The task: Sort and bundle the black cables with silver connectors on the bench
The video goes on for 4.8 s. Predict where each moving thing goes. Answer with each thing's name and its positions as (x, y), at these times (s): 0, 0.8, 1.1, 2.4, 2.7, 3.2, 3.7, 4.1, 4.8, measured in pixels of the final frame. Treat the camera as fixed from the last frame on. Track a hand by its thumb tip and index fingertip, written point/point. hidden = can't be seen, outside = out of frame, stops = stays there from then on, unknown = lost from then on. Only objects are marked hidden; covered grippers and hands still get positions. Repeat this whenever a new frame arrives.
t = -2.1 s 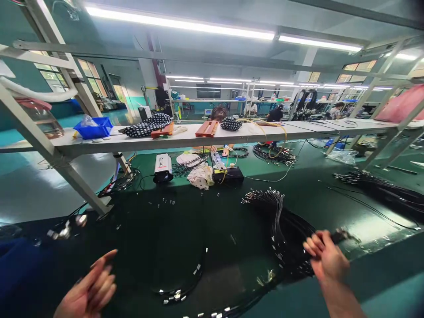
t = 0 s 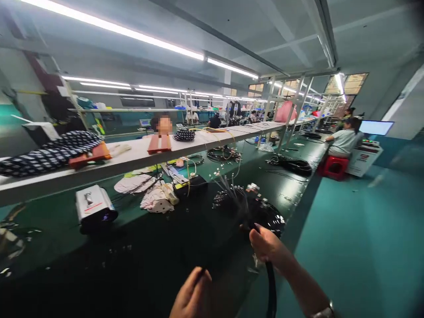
bundle of black cables with silver connectors: (265, 256) (274, 197) (265, 210) hidden hidden hidden hidden hidden hidden
bundle of black cables with silver connectors: (210, 250) (210, 250) (210, 250) (210, 250) (198, 313) (193, 314) outside outside (200, 312)
right hand: (252, 228)/(246, 230) (269, 182)/(263, 186) (262, 197)/(259, 199) (241, 244)/(240, 249) (200, 300)/(205, 310) (200, 299)/(199, 296) (210, 298)/(207, 290) (200, 314)/outside (211, 317)/(204, 314)

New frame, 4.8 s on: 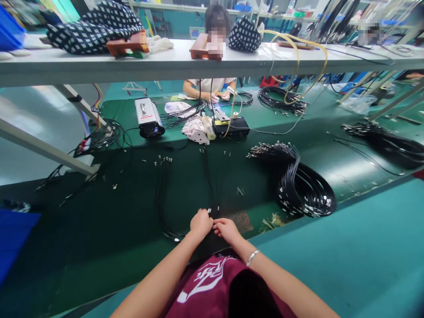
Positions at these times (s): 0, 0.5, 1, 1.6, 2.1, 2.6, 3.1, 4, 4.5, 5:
bundle of black cables with silver connectors: (211, 221) (205, 223) (206, 224) (207, 225) (211, 229) (189, 264) (197, 232) (247, 211) (259, 206) (263, 209)
left hand: (208, 218)/(209, 218) (207, 215)/(207, 218) (209, 217)/(208, 220) (211, 216)/(208, 219) (212, 242)/(210, 247) (161, 211)/(151, 210) (150, 192)/(149, 190) (263, 186)/(263, 193) (274, 180)/(268, 188) (278, 179)/(274, 190)
right hand: (218, 226)/(213, 222) (222, 226)/(219, 223) (211, 222)/(211, 222) (212, 224)/(212, 220) (218, 191)/(215, 197) (216, 197)/(217, 201) (201, 207)/(198, 213) (274, 158)/(254, 155) (309, 163)/(292, 151) (296, 176)/(281, 161)

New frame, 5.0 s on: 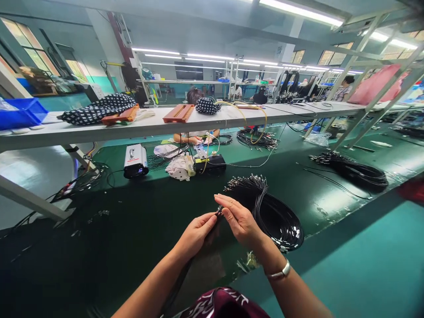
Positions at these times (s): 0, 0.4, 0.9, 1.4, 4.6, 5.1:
bundle of black cables with silver connectors: (197, 246) (202, 244) (201, 243) (197, 249) (366, 234) (281, 250)
left hand: (218, 216)/(221, 226) (222, 214)/(224, 225) (222, 212)/(220, 225) (217, 222)/(215, 235) (197, 225)/(198, 223) (271, 206)/(264, 210)
right hand: (226, 212)/(216, 199) (231, 210)/(223, 196) (230, 212)/(224, 195) (220, 208)/(210, 216) (366, 220)/(354, 223) (284, 242)/(272, 234)

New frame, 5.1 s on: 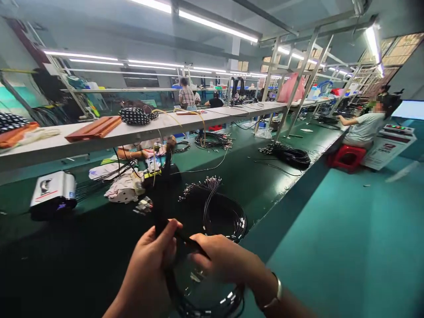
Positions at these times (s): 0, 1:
bundle of black cables with silver connectors: (189, 265) (220, 201)
left hand: (175, 221)/(178, 225) (211, 175)/(213, 177)
right hand: (194, 254)/(190, 247) (230, 192)/(227, 195)

